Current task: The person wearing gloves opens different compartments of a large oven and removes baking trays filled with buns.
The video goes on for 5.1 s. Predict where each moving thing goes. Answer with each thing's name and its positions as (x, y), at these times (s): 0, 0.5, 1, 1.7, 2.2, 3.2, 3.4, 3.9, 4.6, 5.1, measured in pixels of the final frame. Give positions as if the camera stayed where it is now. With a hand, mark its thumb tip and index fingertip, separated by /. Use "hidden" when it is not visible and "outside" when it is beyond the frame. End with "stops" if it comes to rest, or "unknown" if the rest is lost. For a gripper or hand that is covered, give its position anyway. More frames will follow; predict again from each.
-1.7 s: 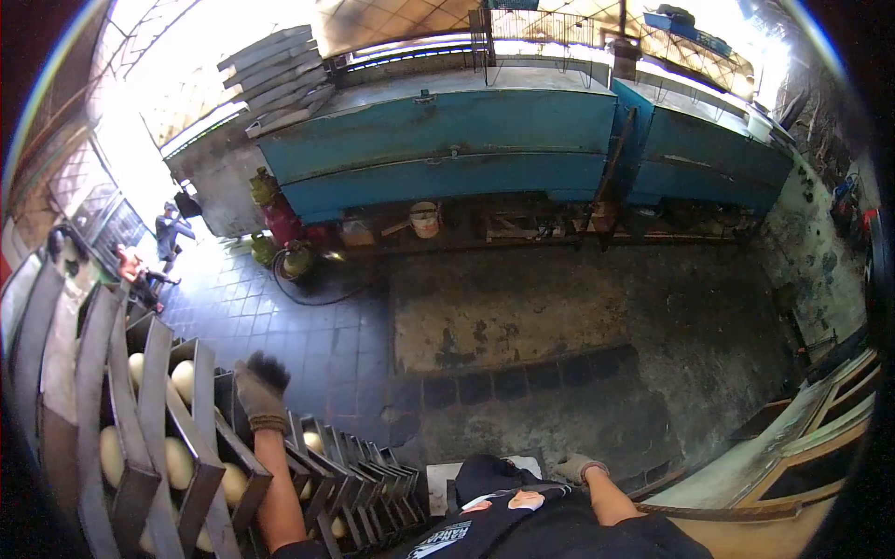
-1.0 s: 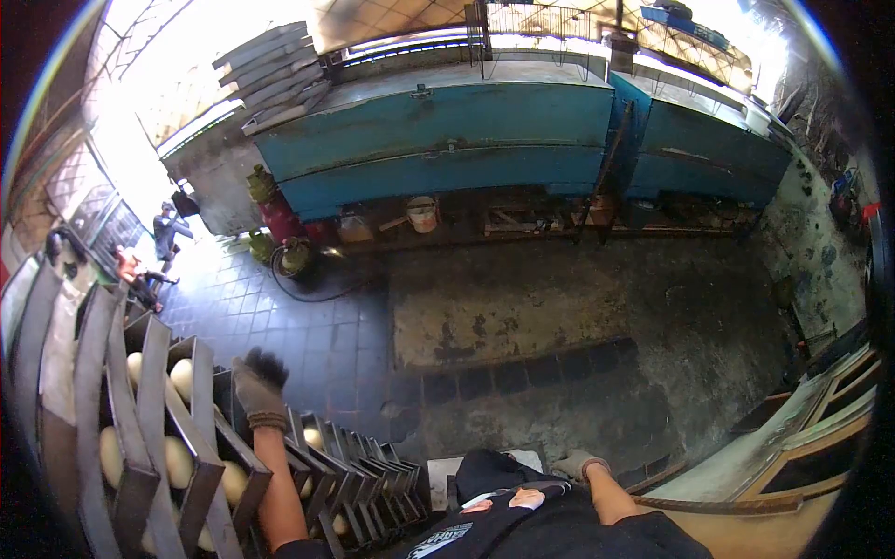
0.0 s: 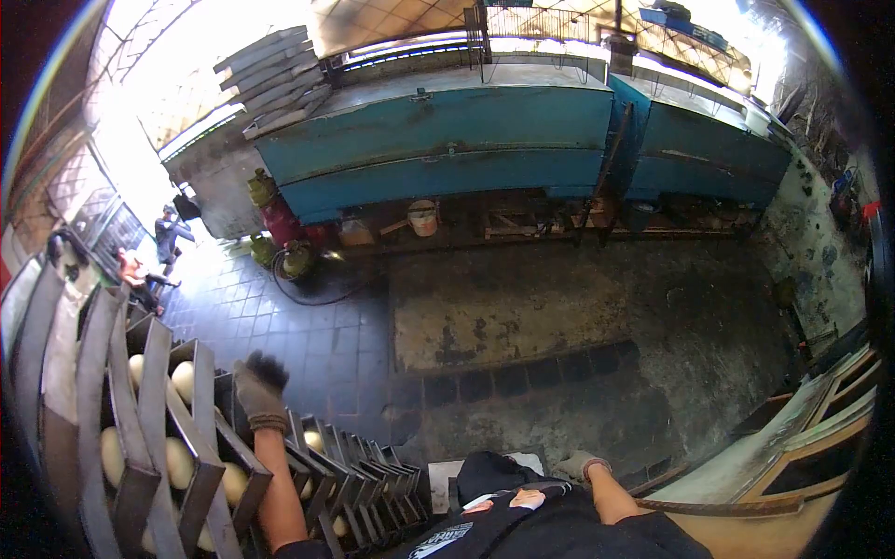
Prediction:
upper blue oven door: (436, 120) (436, 120) (436, 120) (436, 120) (436, 120) (436, 120) (436, 120) (425, 127) (400, 169) (406, 174)
left hand: (234, 360)/(257, 351) (235, 359)/(258, 353) (234, 360)/(256, 352) (231, 361)/(253, 352) (235, 361)/(251, 353) (330, 296)/(327, 306) (355, 232)/(353, 239) (370, 186)/(366, 196) (349, 120)/(344, 113) (352, 119)/(349, 110)
right hand: (554, 468)/(564, 460) (556, 467)/(564, 461) (558, 466)/(565, 463) (559, 463)/(563, 458) (550, 455)/(553, 449) (456, 256)/(466, 258) (430, 171)/(437, 171) (419, 80)/(425, 74) (410, 108)/(414, 102) (408, 98)/(414, 87)

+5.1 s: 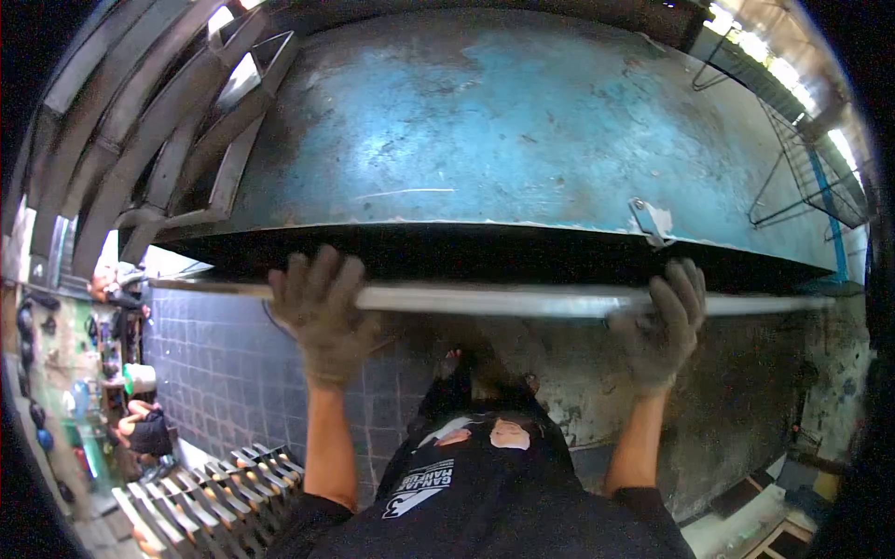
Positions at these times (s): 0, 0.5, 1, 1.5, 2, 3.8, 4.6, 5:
upper blue oven door: (496, 298) (578, 256) (627, 228) stops
lower blue oven door: (546, 288) (546, 288) (544, 291) (486, 310) (478, 337) (487, 333) (548, 332) (552, 293)
left hand: (379, 308)/(358, 267) (379, 233)/(352, 195) (394, 319)/(351, 299) (387, 333)/(377, 307) (408, 261)/(406, 255) (360, 335)/(375, 330) (444, 338)/(433, 322) (459, 284)/(452, 271)
right hand: (613, 313)/(654, 283) (617, 231)/(658, 203) (581, 306)/(585, 279) (488, 314)/(491, 302) (473, 353)/(476, 347) (450, 343)/(454, 333) (590, 311)/(589, 308) (599, 336)/(599, 337)

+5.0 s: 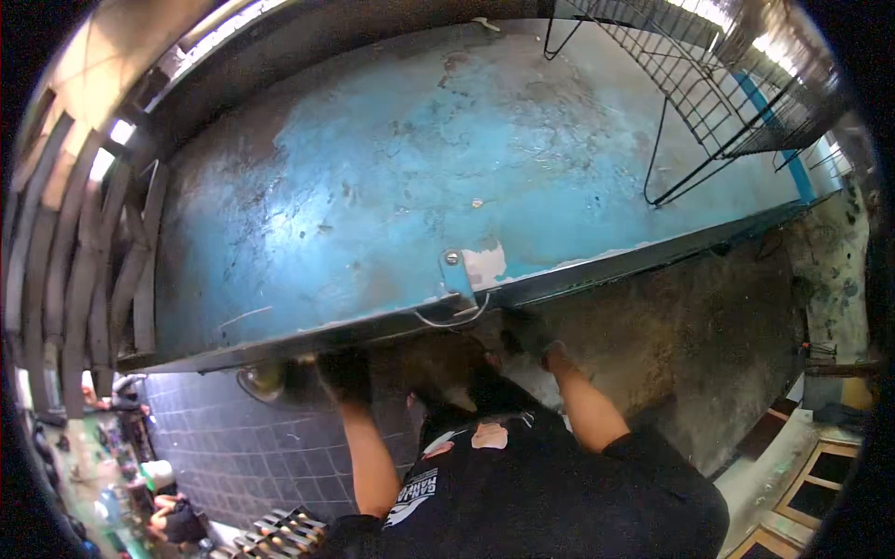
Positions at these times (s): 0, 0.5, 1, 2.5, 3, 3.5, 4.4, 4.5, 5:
lower blue oven door: (461, 327) (470, 311) stops
left hand: (355, 350)/(347, 340) (414, 441)/(410, 439) (445, 471)/(444, 464) outside outside outside outside outside outside
right hand: (526, 354)/(530, 352) (551, 393)/(557, 391) (554, 445)/(561, 438) (673, 535)/(673, 531) outside/(634, 549) (672, 529)/(669, 523) outside outside outside

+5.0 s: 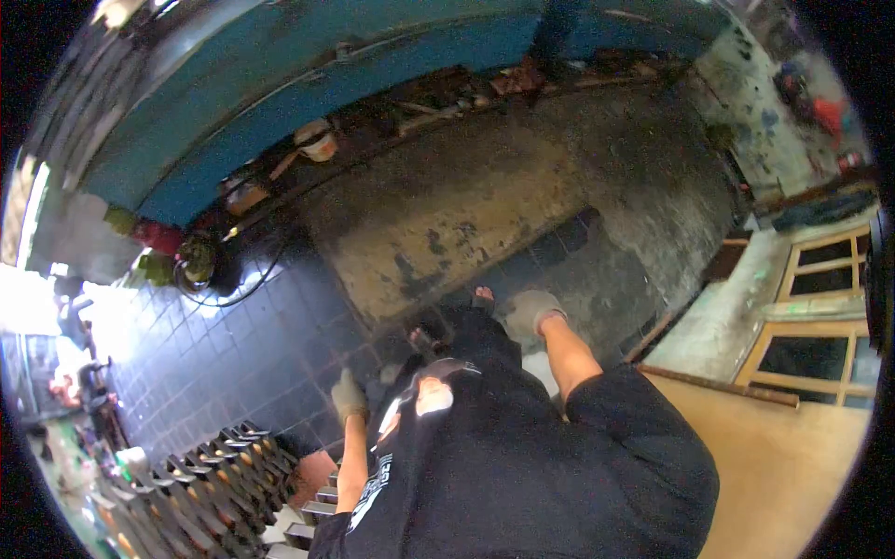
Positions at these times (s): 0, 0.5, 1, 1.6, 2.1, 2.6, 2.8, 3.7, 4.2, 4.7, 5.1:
lower blue oven door: (343, 81) (343, 81) (343, 81) (343, 81) (343, 81) (309, 89) (303, 118) (348, 118) stops
left hand: (357, 377)/(355, 380) (348, 388)/(351, 398) (346, 385)/(345, 385) (311, 317)/(310, 317) (297, 253)/(291, 256) (256, 224)/(253, 231) (218, 172)/(218, 179) (235, 139)/(234, 139) (233, 198)/(234, 199) (250, 185)/(244, 180) (331, 179)/(319, 188)
right hand: (514, 318)/(521, 312) (496, 319)/(503, 315) (486, 308)/(495, 303) (402, 167)/(416, 169) (332, 69)/(333, 71) (316, 62)/(315, 67) (294, 94)/(295, 101) (313, 141)/(322, 139) (291, 151)/(301, 151) (392, 84)/(396, 83) (426, 66)/(430, 66)

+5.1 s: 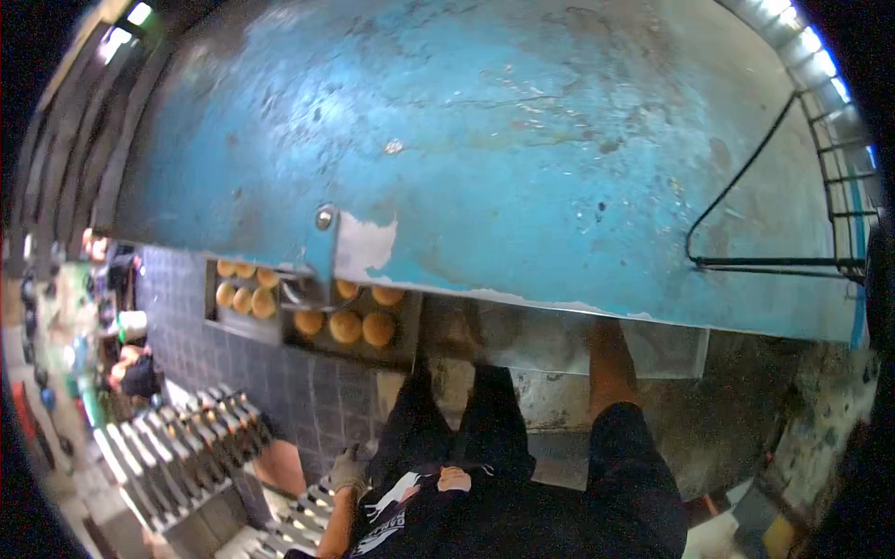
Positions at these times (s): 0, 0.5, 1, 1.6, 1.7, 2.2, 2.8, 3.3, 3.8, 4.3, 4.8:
upper blue oven door: (381, 250) (381, 250) (381, 250) (301, 289) (272, 296) (213, 353) (276, 322) stops
light metal tray of buns: (246, 289) (246, 289) (246, 289) (246, 289) (246, 289) (246, 289) (233, 229) (211, 355) (195, 437) (146, 381) (140, 294)
dark metal tray of buns: (350, 312) (350, 312) (350, 312) (350, 312) (350, 312) (350, 312) (336, 354) (328, 385) (311, 465) (262, 409) (281, 299)
metal tray of buns: hidden (652, 318) (646, 355) (646, 355) (646, 355) (646, 355) (646, 355) (646, 355) (646, 355) (646, 355) hidden
left hand: (366, 459)/(355, 443) (383, 467)/(368, 451) (374, 520)/(367, 511) (316, 480)/(308, 469) (308, 475)/(302, 464) (259, 417)/(258, 408) (251, 339)/(253, 335) (223, 359)/(229, 359) (217, 467)/(222, 465) (169, 421)/(175, 418) (151, 337)/(160, 335)
right hand: (586, 277)/(594, 269) (577, 348)/(583, 332) (546, 410)/(558, 400) (271, 323)/(318, 297) (257, 322)/(276, 298) (341, 443)/(335, 436) (343, 368)/(345, 358) (338, 402)/(340, 391) (324, 527)/(324, 524) (286, 498)/(285, 489) (285, 397)/(294, 384)

